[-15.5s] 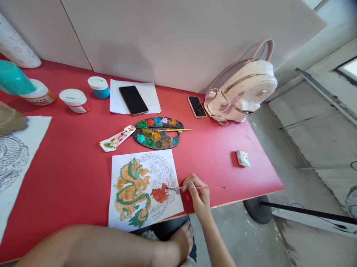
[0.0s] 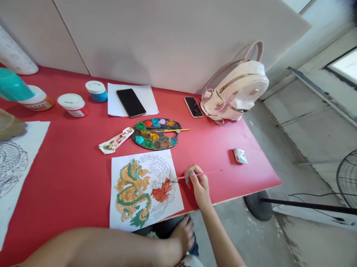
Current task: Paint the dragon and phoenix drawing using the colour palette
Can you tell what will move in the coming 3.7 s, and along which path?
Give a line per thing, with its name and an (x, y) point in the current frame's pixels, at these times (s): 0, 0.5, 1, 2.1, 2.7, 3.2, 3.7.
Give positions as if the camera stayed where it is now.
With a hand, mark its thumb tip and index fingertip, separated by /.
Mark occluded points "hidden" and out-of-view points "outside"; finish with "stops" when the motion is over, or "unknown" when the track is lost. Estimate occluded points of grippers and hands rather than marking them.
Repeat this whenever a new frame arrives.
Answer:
right hand: (190, 169)/(188, 180) (190, 168)/(185, 175) (188, 172)/(183, 179) (190, 174)/(183, 183) stops

